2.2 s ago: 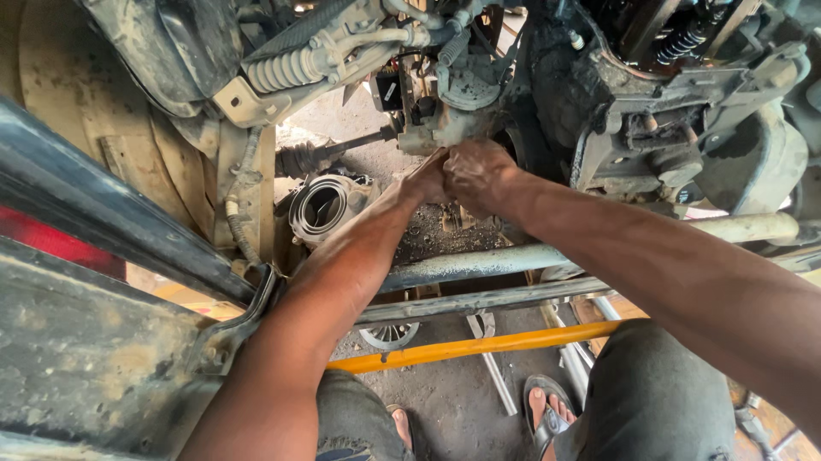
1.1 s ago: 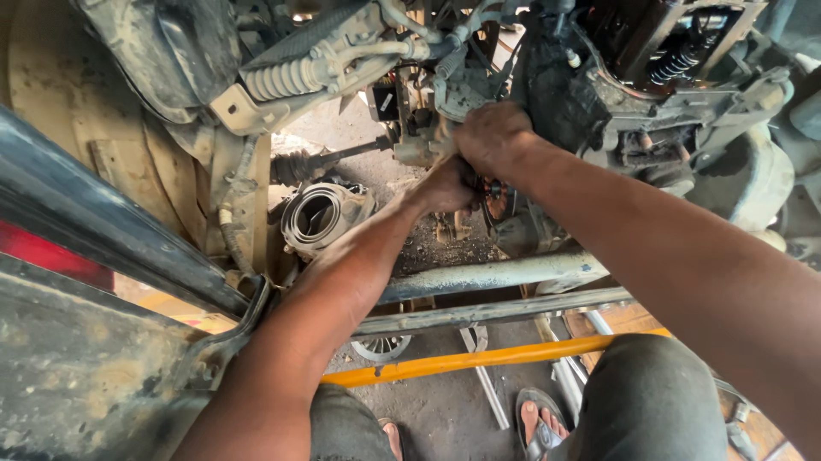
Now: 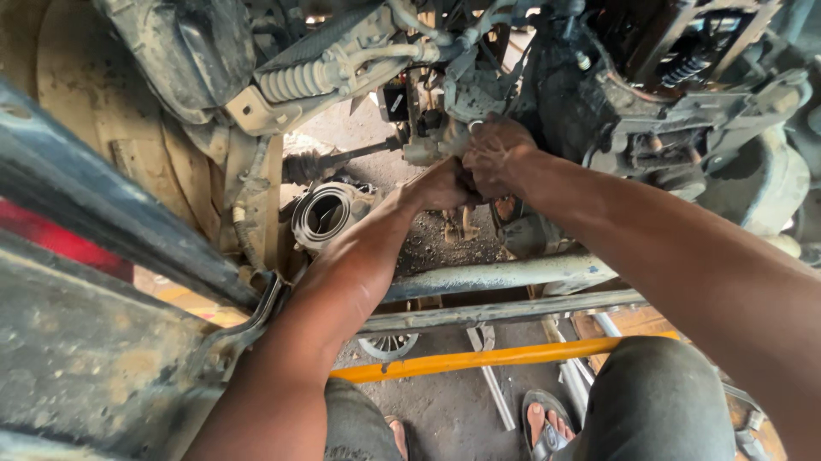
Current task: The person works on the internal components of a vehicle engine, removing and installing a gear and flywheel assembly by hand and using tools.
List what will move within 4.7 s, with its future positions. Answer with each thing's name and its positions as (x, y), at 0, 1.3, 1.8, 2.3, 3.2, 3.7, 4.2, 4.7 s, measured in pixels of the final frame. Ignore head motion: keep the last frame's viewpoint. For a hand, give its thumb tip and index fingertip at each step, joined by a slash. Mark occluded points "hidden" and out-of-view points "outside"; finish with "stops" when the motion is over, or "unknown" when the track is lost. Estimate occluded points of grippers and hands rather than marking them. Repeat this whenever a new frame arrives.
metal ring spanner: (476, 131) (480, 96) (487, 80) (485, 90) (479, 125) (482, 147) (508, 131) (495, 107)
left hand: (486, 200)/(481, 195) (478, 175)/(477, 186) (482, 172)/(490, 172) (483, 176)/(488, 169) (475, 181)/(479, 176) (481, 185)/(474, 180) (495, 186)/(489, 181) (493, 176)/(494, 171)
right hand: (522, 178)/(478, 180) (478, 151)/(489, 142) (488, 141)/(492, 137) (481, 143)/(489, 135) (487, 172)/(491, 160) (486, 189)/(495, 188) (491, 179)/(497, 176) (479, 141)/(484, 130)

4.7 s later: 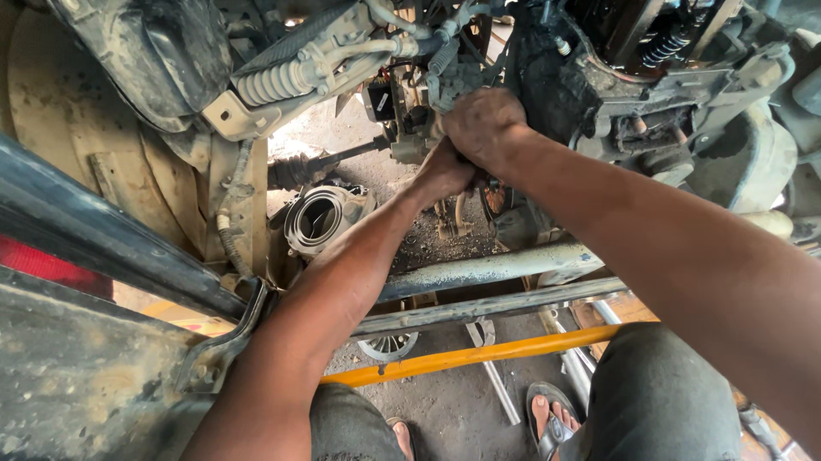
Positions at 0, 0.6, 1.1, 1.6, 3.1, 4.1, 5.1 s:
metal ring spanner: (481, 97) (464, 70) (471, 86) (478, 96) (477, 91) (475, 106) (489, 98)
left hand: (485, 168)/(485, 163) (486, 168)/(487, 168) (479, 171)/(483, 153) (475, 176)/(479, 157) (473, 182)/(480, 185) (489, 183)/(494, 183) (481, 195)/(486, 189)
right hand: (468, 133)/(472, 122) (460, 129)/(465, 122) (481, 144)/(491, 135) (486, 150)/(489, 152) (488, 143)/(491, 130) (485, 159)/(499, 156) (480, 147)/(483, 141)

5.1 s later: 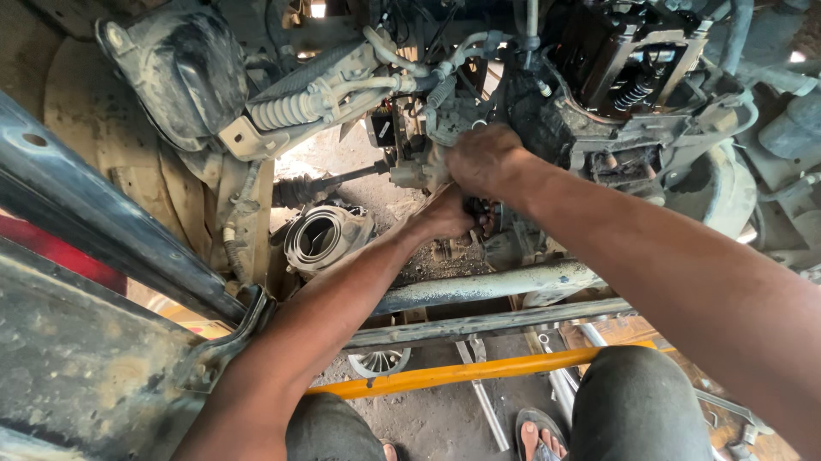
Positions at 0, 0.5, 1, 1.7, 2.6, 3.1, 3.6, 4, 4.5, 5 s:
metal ring spanner: (480, 128) (467, 139) (467, 165) (472, 164) (471, 142) (470, 131) (470, 144) (462, 138) hidden hidden
left hand: (473, 217)/(478, 211) (466, 218)/(472, 214) (461, 224)/(447, 225) (462, 226)/(459, 227) (464, 213)/(472, 213) (478, 210)/(478, 208) (481, 217)/(480, 210) (478, 206)/(473, 209) (462, 223)/(472, 220) (465, 223)/(469, 218)
right hand: (471, 172)/(474, 167) (473, 188)/(481, 175) (479, 201)/(496, 199) (470, 209)/(484, 208) (462, 170)/(465, 160) (467, 179)/(484, 175) (464, 175)/(470, 174) (465, 177)/(475, 174) (442, 159)/(452, 168) (444, 170)/(445, 175)

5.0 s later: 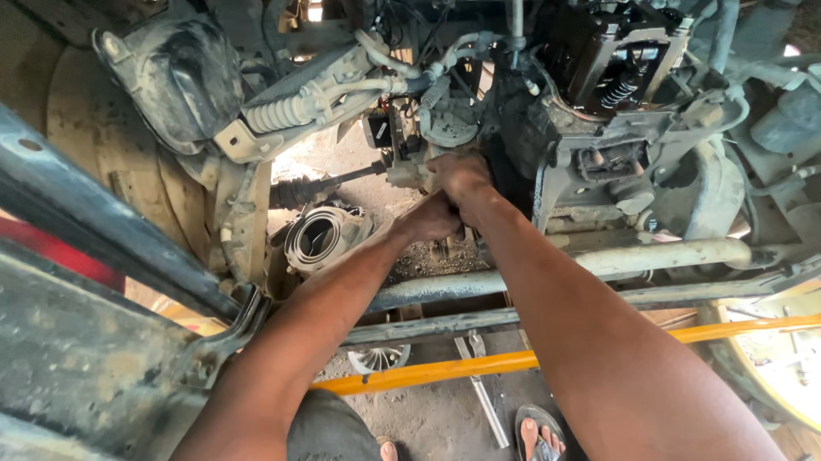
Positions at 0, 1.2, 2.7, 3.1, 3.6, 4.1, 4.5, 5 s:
left hand: (457, 221)/(461, 216) (457, 239)/(448, 230) (464, 208)/(471, 194) (454, 208)/(459, 192) (462, 185)/(461, 173) (465, 180)/(469, 183) (467, 179)/(474, 188) (471, 181)/(470, 180)
right hand: (433, 170)/(436, 174) (445, 175)/(442, 183) (431, 148)/(449, 147) (427, 151)/(439, 117) (421, 154)/(448, 128) (432, 155)/(441, 113) (426, 150)/(442, 150) (419, 165)/(429, 166)

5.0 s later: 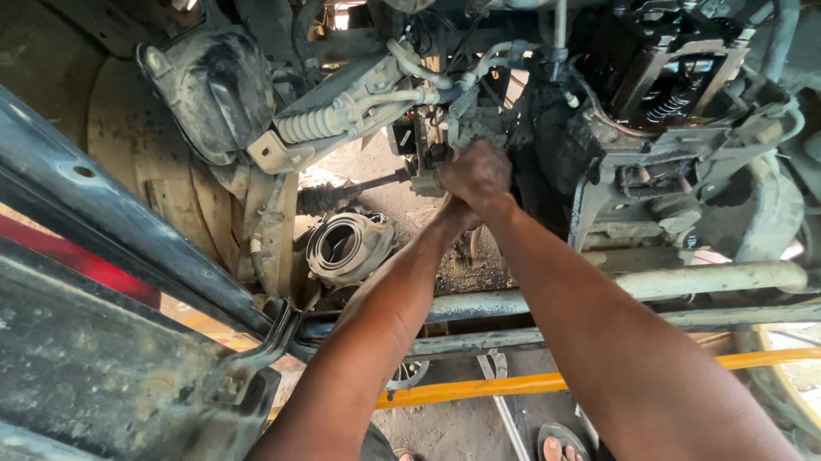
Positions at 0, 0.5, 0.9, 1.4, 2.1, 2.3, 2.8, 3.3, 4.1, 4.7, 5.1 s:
left hand: (499, 196)/(498, 194) (495, 205)/(491, 199) (495, 216)/(497, 216) (500, 216)/(498, 213) (497, 207)/(494, 204) (494, 206)/(493, 208) (496, 208)/(493, 204) (496, 198)/(499, 190) (471, 186)/(474, 189) (494, 221)/(500, 223) (494, 217)/(501, 226)
right hand: (448, 180)/(457, 180) (448, 161)/(458, 167) (446, 152)/(454, 169) (451, 150)/(458, 161) (447, 162)/(456, 170) (450, 161)/(460, 168) (462, 160)/(469, 161) (463, 165)/(463, 166) (459, 158)/(463, 172) (449, 156)/(457, 164) (455, 155)/(455, 173)

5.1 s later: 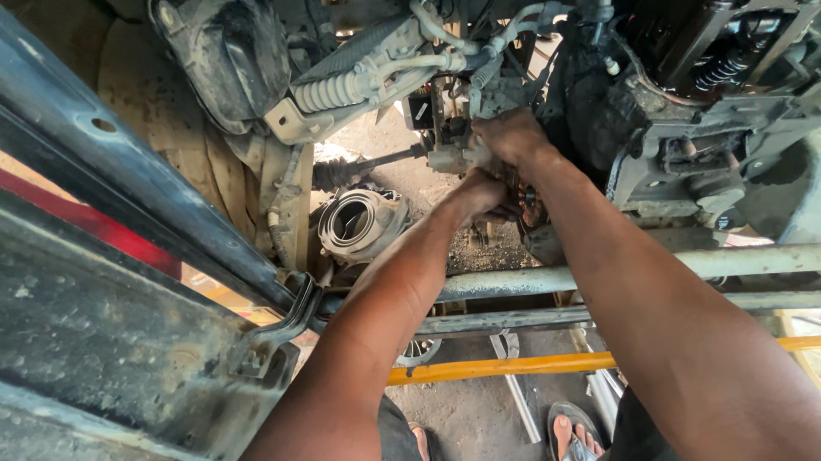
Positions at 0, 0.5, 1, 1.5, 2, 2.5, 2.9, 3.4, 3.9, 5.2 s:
left hand: (513, 192)/(520, 201) (513, 191)/(516, 203) (511, 182)/(522, 197) (521, 199)/(518, 209) (518, 203)/(516, 208) (515, 199)/(511, 211) (514, 204)/(510, 207) (515, 193)/(514, 194) (465, 175)/(451, 173) outside
right hand: (476, 123)/(475, 143) (472, 124)/(475, 142) (459, 144)/(477, 165) (458, 159)/(483, 159) (458, 161)/(465, 156) (465, 151)/(486, 148) (466, 156)/(484, 144) (467, 179)/(475, 163) (738, 329)/(732, 308) outside

